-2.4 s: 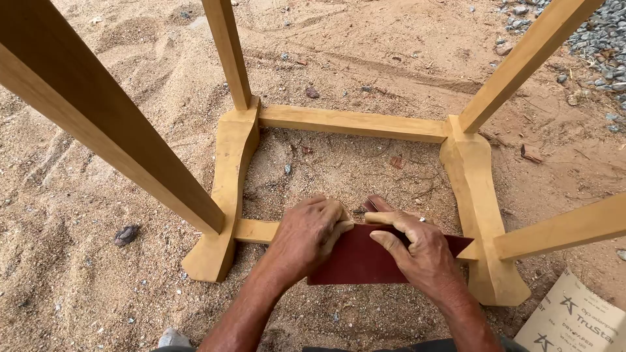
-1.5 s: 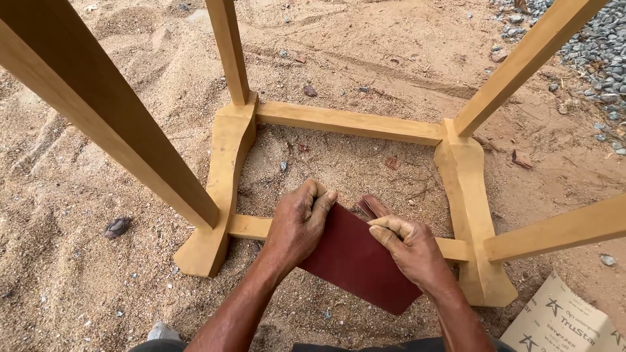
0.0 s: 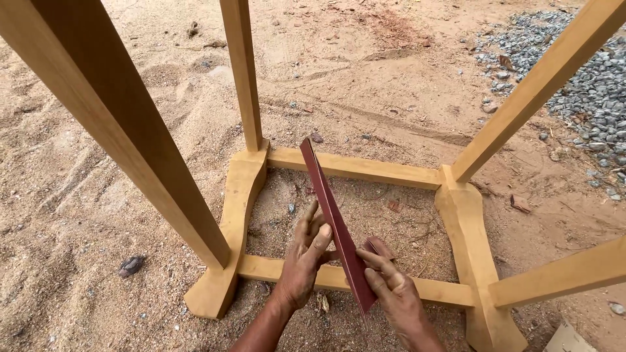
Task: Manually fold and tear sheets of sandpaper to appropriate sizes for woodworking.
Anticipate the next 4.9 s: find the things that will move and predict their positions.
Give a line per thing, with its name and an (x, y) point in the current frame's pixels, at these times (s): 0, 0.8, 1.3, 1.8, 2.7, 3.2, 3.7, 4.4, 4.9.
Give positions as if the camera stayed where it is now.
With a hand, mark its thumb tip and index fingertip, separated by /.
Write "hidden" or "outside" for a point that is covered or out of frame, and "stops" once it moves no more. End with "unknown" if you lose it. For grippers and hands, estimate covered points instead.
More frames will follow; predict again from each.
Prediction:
maroon sandpaper sheet with tan printed backing: (337, 227) (361, 255) (359, 244) (365, 246) (346, 278) (335, 289) (335, 290) (342, 289) (328, 270)
left hand: (325, 226)/(314, 200) (369, 266)/(338, 220) (327, 237)/(335, 225) (333, 249)/(340, 234) (328, 220)/(330, 225) (320, 216)/(319, 200) (321, 218)/(319, 204) (308, 215)/(317, 205) (274, 197)/(281, 190)
right hand: (368, 273)/(360, 255) (378, 268)/(374, 240) (401, 248)/(412, 232) (378, 260)/(386, 237) (366, 275)/(360, 261) (356, 286)/(349, 269) (357, 287)/(349, 269) (360, 282)/(353, 264) (338, 317)/(338, 289)

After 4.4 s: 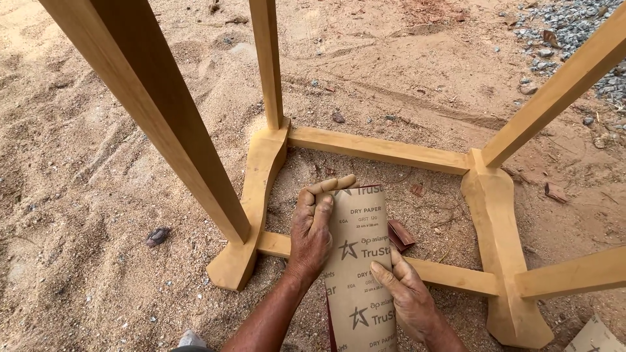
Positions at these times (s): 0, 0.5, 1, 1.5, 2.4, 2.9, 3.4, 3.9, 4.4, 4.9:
maroon sandpaper sheet with tan printed backing: (360, 271) (346, 251) (372, 294) (411, 263) (435, 257) (469, 246) (466, 245) (404, 239) (401, 237) (400, 232)
left hand: (327, 195)/(336, 185) (292, 176)/(299, 169) (354, 211)/(365, 207) (397, 254)/(389, 253) (403, 258)/(388, 259) (392, 256)/(395, 238) (389, 251)/(389, 235) (325, 221)/(335, 216) (327, 212)/(324, 197) (332, 205)/(334, 194)
right hand: (377, 265)/(371, 247) (354, 298)/(355, 270) (369, 273)/(366, 260) (418, 239)/(419, 229) (448, 231)/(450, 222) (498, 225)/(498, 216) (499, 226)/(493, 218) (491, 222)/(518, 188) (490, 224)/(507, 201) (477, 225)/(483, 205)

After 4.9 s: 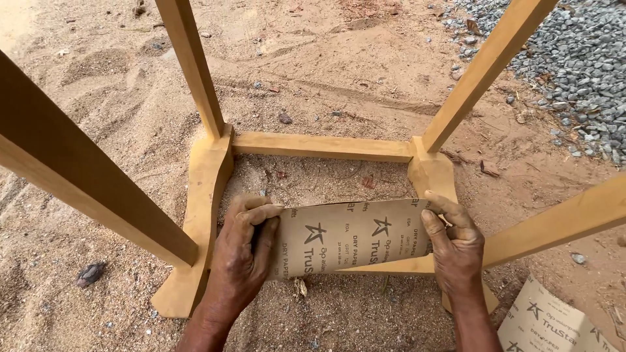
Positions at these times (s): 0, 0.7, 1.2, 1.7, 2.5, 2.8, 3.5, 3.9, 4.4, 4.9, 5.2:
maroon sandpaper sheet with tan printed backing: (352, 237) (339, 242) (337, 243) (384, 244) (353, 262) (344, 248) (330, 253) (319, 252) (340, 233) (399, 227) (400, 225)
left hand: (278, 219)/(279, 208) (270, 220)/(265, 203) (269, 217)/(266, 204) (347, 294)/(351, 286) (293, 261)/(288, 257) (255, 231)/(250, 222) (244, 227)/(248, 221) (238, 225)/(242, 221) (264, 232)/(263, 224) (349, 265)/(346, 249) (352, 267)/(347, 249)
right hand: (425, 217)/(428, 198) (416, 222)/(414, 209) (415, 224)/(414, 209) (438, 211)/(440, 190) (435, 213)/(428, 197) (440, 213)/(438, 192) (406, 227)/(406, 197) (414, 224)/(394, 212) (437, 206)/(449, 200) (382, 237)/(378, 218) (389, 235)/(379, 217)

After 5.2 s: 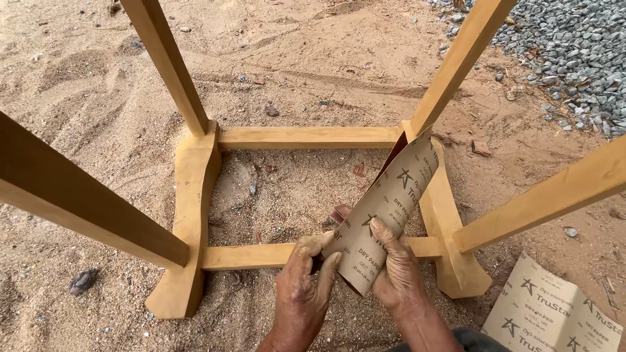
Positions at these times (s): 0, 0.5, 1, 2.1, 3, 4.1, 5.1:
maroon sandpaper sheet with tan printed backing: (383, 213) (380, 211) (383, 208) (375, 201) (359, 211) (311, 260) (299, 274)
left hand: (337, 258)/(331, 240) (346, 271)/(337, 242) (351, 274)/(339, 243) (370, 310)/(354, 247) (329, 259)/(330, 218) (313, 300)/(307, 261) (306, 294)/(299, 275)
right hand: (373, 223)/(365, 206) (376, 224)/(362, 206) (378, 226)/(364, 205) (373, 229)/(356, 202) (350, 252)/(350, 217) (350, 335)/(343, 324) (330, 334)/(316, 328)

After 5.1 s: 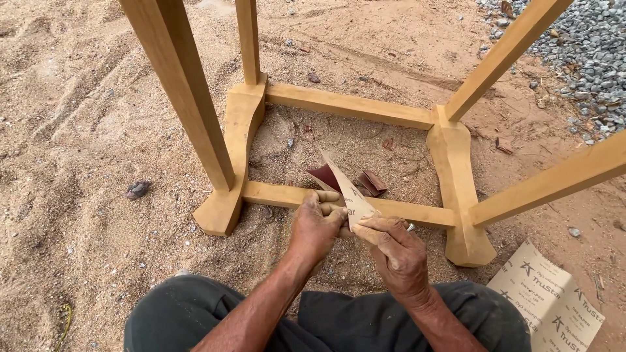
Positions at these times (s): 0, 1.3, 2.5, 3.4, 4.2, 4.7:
maroon sandpaper sheet with tan printed backing: (342, 194) (331, 169) (361, 215) (376, 225) (374, 230) (368, 233)
left hand: (343, 213)/(337, 200) (339, 210)/(332, 195) (363, 208)/(346, 179) (350, 212)/(336, 212) (356, 215)/(346, 213) (352, 217)/(347, 215)
right hand: (363, 239)/(356, 228) (358, 239)/(348, 229) (441, 203)/(444, 199) (444, 203)/(445, 199) (446, 202)/(449, 198) (439, 204)/(441, 200)

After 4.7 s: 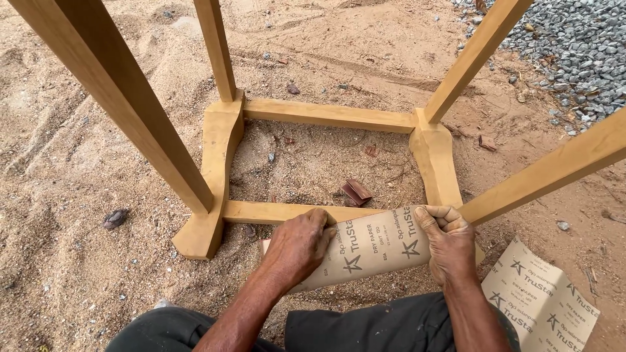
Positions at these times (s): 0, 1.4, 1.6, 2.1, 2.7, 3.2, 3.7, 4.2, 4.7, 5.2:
maroon sandpaper sheet with tan printed backing: (350, 247) (331, 258) (332, 257) (329, 259) (326, 258) (332, 246) (325, 239) (330, 237) (325, 237) (318, 240)
left hand: (332, 233)/(327, 230) (354, 231)/(337, 237) (355, 228)/(337, 237) (351, 230)/(336, 237) (351, 227)/(338, 230) (328, 204)/(321, 211) (316, 196)/(314, 200) (322, 198)/(318, 201) (317, 195)/(314, 201) (311, 193)/(307, 200)
right hand: (420, 212)/(422, 208) (399, 215)/(400, 213) (399, 213)/(400, 212) (394, 216)/(397, 214) (392, 213)/(393, 209) (355, 215)/(358, 209) (369, 203)/(359, 206) (373, 194)/(370, 191) (371, 193)/(370, 175) (350, 209)/(344, 224)

